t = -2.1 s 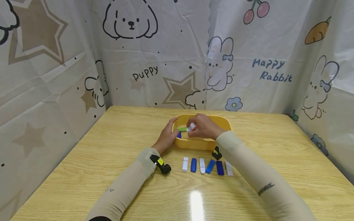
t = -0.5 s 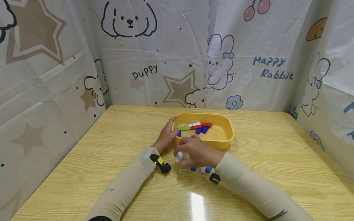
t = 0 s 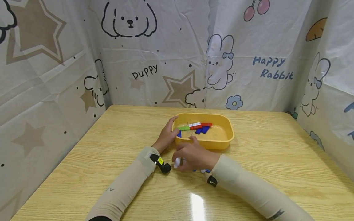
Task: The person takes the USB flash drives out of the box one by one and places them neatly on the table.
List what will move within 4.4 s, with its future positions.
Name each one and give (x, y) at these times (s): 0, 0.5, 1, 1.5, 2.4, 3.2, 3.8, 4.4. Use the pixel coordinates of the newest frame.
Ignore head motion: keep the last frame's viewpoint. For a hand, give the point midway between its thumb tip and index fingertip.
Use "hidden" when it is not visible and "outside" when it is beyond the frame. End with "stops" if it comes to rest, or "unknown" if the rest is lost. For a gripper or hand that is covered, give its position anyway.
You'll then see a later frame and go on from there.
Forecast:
right hand: (172, 164) (171, 165) (170, 165) (170, 165) (172, 150) (187, 128) (198, 126) (199, 129)

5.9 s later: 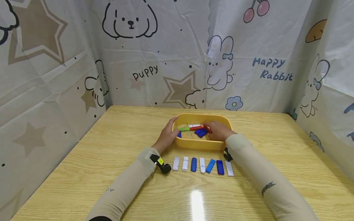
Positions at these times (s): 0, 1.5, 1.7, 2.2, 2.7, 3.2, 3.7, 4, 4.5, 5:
red USB flash drive: (207, 128) (208, 128) (207, 127) (203, 126) (193, 135) (183, 151) (176, 166) (175, 175) (174, 180) (175, 180)
right hand: (201, 129) (201, 133) (201, 130) (197, 128) (188, 137) (179, 151) (173, 167) (172, 174) (171, 179) (171, 180)

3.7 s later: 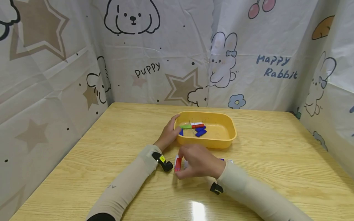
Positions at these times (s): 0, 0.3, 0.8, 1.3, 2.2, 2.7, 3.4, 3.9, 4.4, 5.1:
red USB flash drive: (178, 165) (176, 173) (176, 178) stops
right hand: (175, 165) (174, 172) (173, 177) (173, 178) (173, 177) (174, 177) (174, 177) (175, 170) (185, 147) (192, 123)

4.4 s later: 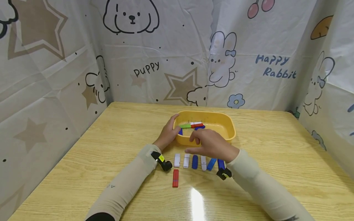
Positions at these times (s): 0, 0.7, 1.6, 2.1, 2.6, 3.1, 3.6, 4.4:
right hand: (184, 146) (191, 123) (193, 124) (193, 128) (195, 129) (195, 129) (195, 129) (195, 124)

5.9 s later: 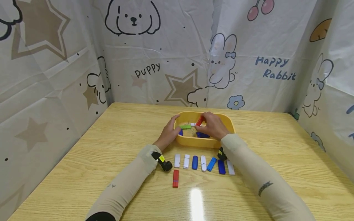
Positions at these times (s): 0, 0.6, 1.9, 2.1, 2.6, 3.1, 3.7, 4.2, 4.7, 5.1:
red USB flash drive: (200, 121) (198, 122) (192, 153) (189, 160) (189, 176) stops
right hand: (193, 123) (192, 124) (186, 154) (183, 160) (183, 176) (182, 180) (181, 179) (182, 178) stops

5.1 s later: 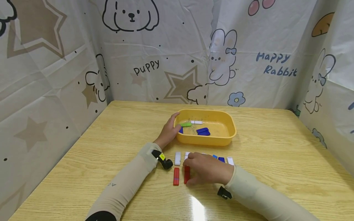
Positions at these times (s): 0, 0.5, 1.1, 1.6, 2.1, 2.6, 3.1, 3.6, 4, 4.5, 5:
right hand: (183, 174) (182, 174) (182, 168) (189, 146) (192, 132) (196, 125) (194, 127) stops

